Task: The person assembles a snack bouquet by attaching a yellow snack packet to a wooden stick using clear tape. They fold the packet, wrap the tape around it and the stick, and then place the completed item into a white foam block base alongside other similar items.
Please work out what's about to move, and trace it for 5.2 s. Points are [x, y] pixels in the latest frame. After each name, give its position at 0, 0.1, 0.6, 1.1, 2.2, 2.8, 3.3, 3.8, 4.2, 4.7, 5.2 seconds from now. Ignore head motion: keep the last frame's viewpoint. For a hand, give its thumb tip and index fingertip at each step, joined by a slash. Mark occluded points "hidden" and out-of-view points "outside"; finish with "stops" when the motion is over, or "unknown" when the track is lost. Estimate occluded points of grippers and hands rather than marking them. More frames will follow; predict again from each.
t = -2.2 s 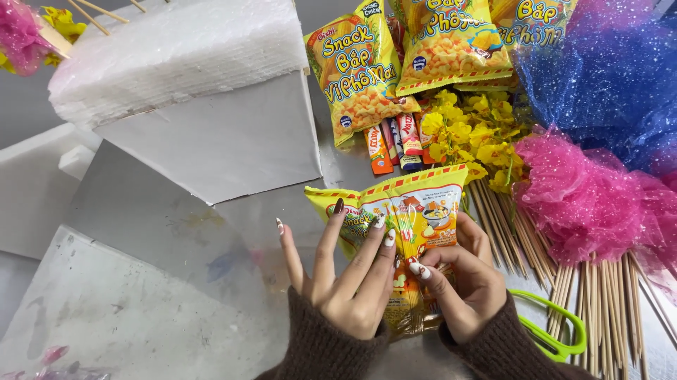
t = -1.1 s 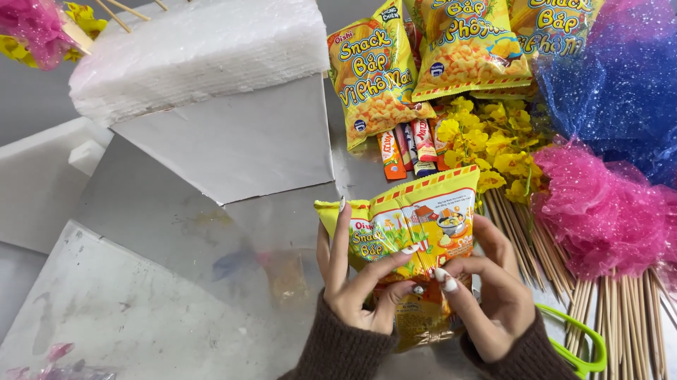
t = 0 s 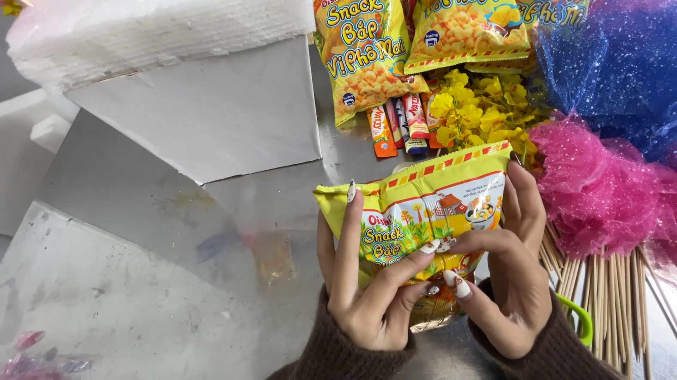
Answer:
yellow snack packet: [417, 236] [417, 237] [417, 236] [418, 239] [411, 246] [417, 184] [423, 175] [416, 170] [412, 172] [406, 174] [401, 207]
left hand: [415, 285]/[424, 250] [423, 290]/[426, 251] [419, 289]/[423, 241] [418, 290]/[423, 241] [431, 296]/[380, 231] [442, 208]/[439, 167] [446, 200]/[440, 171] [438, 200]/[439, 180] [436, 195]/[441, 187] [412, 199]/[410, 197] [419, 240]/[396, 224]
right hand: [461, 285]/[457, 252] [460, 286]/[456, 248] [468, 274]/[460, 247] [480, 265]/[468, 243] [464, 277]/[458, 257] [476, 199]/[462, 184] [477, 213]/[464, 197] [467, 212]/[458, 200] [462, 213]/[445, 193] [463, 206]/[458, 203] [440, 219]/[429, 220]

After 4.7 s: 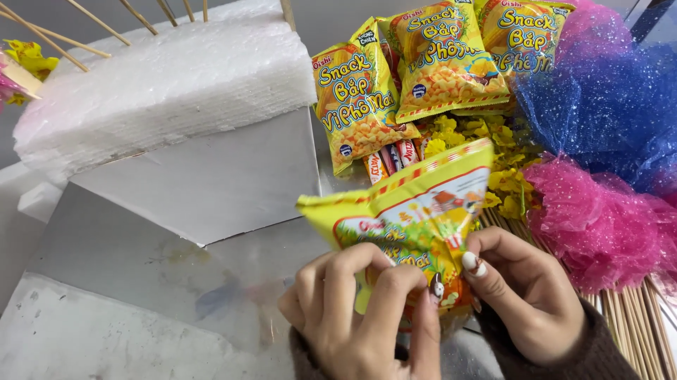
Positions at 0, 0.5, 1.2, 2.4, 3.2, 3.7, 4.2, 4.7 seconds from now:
yellow snack packet: [413, 245] [412, 277] [401, 284] [398, 281] [417, 260] [420, 256] [391, 246] [383, 249]
left hand: [429, 288]/[425, 282] [438, 319]/[410, 301] [417, 330]/[402, 315] [413, 319]/[403, 309] [447, 297]/[370, 225] [425, 306]/[377, 203] [409, 296]/[331, 193] [402, 298]/[325, 196]
right hand: [471, 267]/[465, 263] [451, 284]/[439, 284] [435, 287]/[428, 295] [425, 283]/[425, 293] [440, 253]/[436, 253] [462, 233]/[443, 223] [448, 293]/[435, 238] [433, 281]/[418, 252]

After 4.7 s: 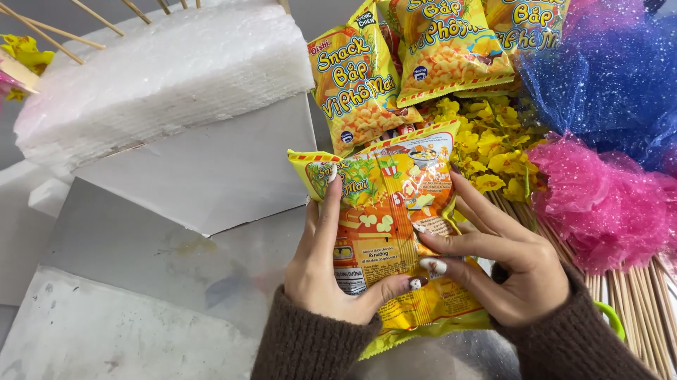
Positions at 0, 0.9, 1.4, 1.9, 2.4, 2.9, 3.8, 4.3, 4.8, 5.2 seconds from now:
yellow snack packet: [391, 234] [393, 251] [399, 249] stops
left hand: [411, 283]/[330, 182] [397, 274]/[406, 242] [398, 277]/[403, 257] [393, 270]/[400, 257] [397, 283]/[402, 258] [393, 277]/[397, 262] [395, 276]/[399, 262] [395, 270]/[403, 255] [393, 274]/[399, 261] [394, 263]/[403, 254]
right hand: [443, 265]/[427, 236] [435, 257]/[426, 253] [436, 255]/[427, 251] [434, 254]/[427, 254] [434, 257]/[426, 257] [434, 258]/[425, 259] [434, 260]/[425, 257] [437, 257]/[429, 257] [435, 260]/[426, 258] [437, 255]/[430, 254]

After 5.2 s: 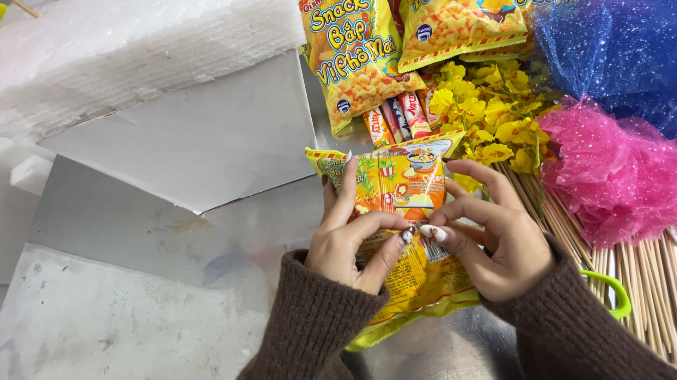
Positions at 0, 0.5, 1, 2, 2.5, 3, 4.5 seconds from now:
yellow snack packet: [400, 226] [386, 220] [363, 216] [362, 218] [362, 219] [361, 222] [369, 229]
left hand: [395, 239]/[405, 230] [380, 248]/[316, 190] [374, 246]/[300, 194] [370, 248]/[296, 193] [373, 249]/[297, 195] [376, 248]/[303, 198] [374, 253]/[293, 196]
right hand: [441, 230]/[433, 229] [436, 233]/[426, 222] [415, 233]/[405, 222] [426, 222]/[416, 221] [408, 234]/[403, 230] [416, 236]/[407, 227] [423, 233]/[416, 225]

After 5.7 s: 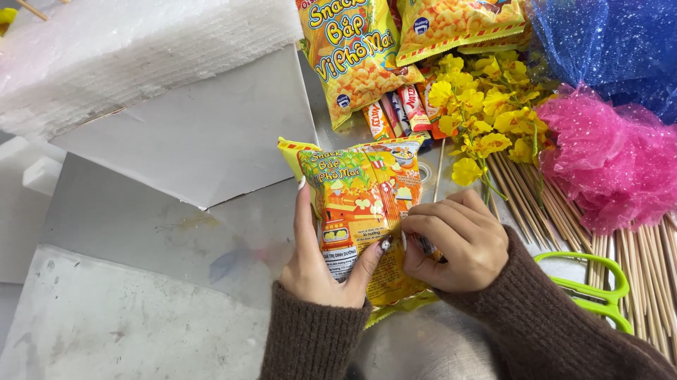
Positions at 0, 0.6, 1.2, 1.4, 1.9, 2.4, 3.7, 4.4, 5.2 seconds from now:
yellow snack packet: [363, 222] [370, 221] [360, 217] [365, 219] [372, 221] [364, 220] [409, 210] [401, 187] outside
left hand: [378, 242]/[299, 190] [370, 246]/[293, 191] [378, 245]/[297, 193] [381, 246]/[298, 191] [374, 248]/[291, 190] [374, 247]/[294, 191] [385, 263]/[314, 181] [322, 224]/[342, 168] [428, 69]/[381, 63]
right hand: [411, 230]/[403, 224] [426, 227]/[408, 218] [406, 231]/[404, 230] [414, 233]/[408, 231] [426, 233]/[414, 223] [417, 221]/[415, 219] [448, 196]/[461, 146] [453, 206]/[434, 187] outside

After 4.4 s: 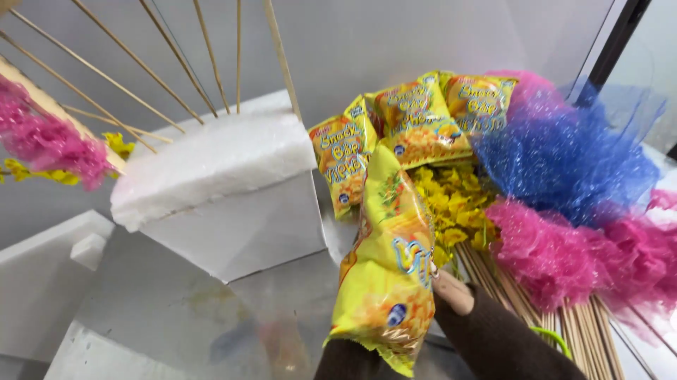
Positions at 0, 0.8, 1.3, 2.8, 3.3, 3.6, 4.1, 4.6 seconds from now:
yellow snack packet: [387, 264] [417, 140] [384, 79] [356, 107] stops
left hand: [327, 289]/[343, 249] [396, 189]/[370, 179] [374, 117]/[346, 124] [308, 216]/[303, 224] unknown
right hand: [434, 281]/[418, 265] [425, 139]/[434, 141] [415, 98]/[434, 87] [388, 108]/[402, 136] [293, 133]/[310, 156] [226, 144]/[245, 163] [156, 138]/[158, 141] [153, 144]/[160, 145]

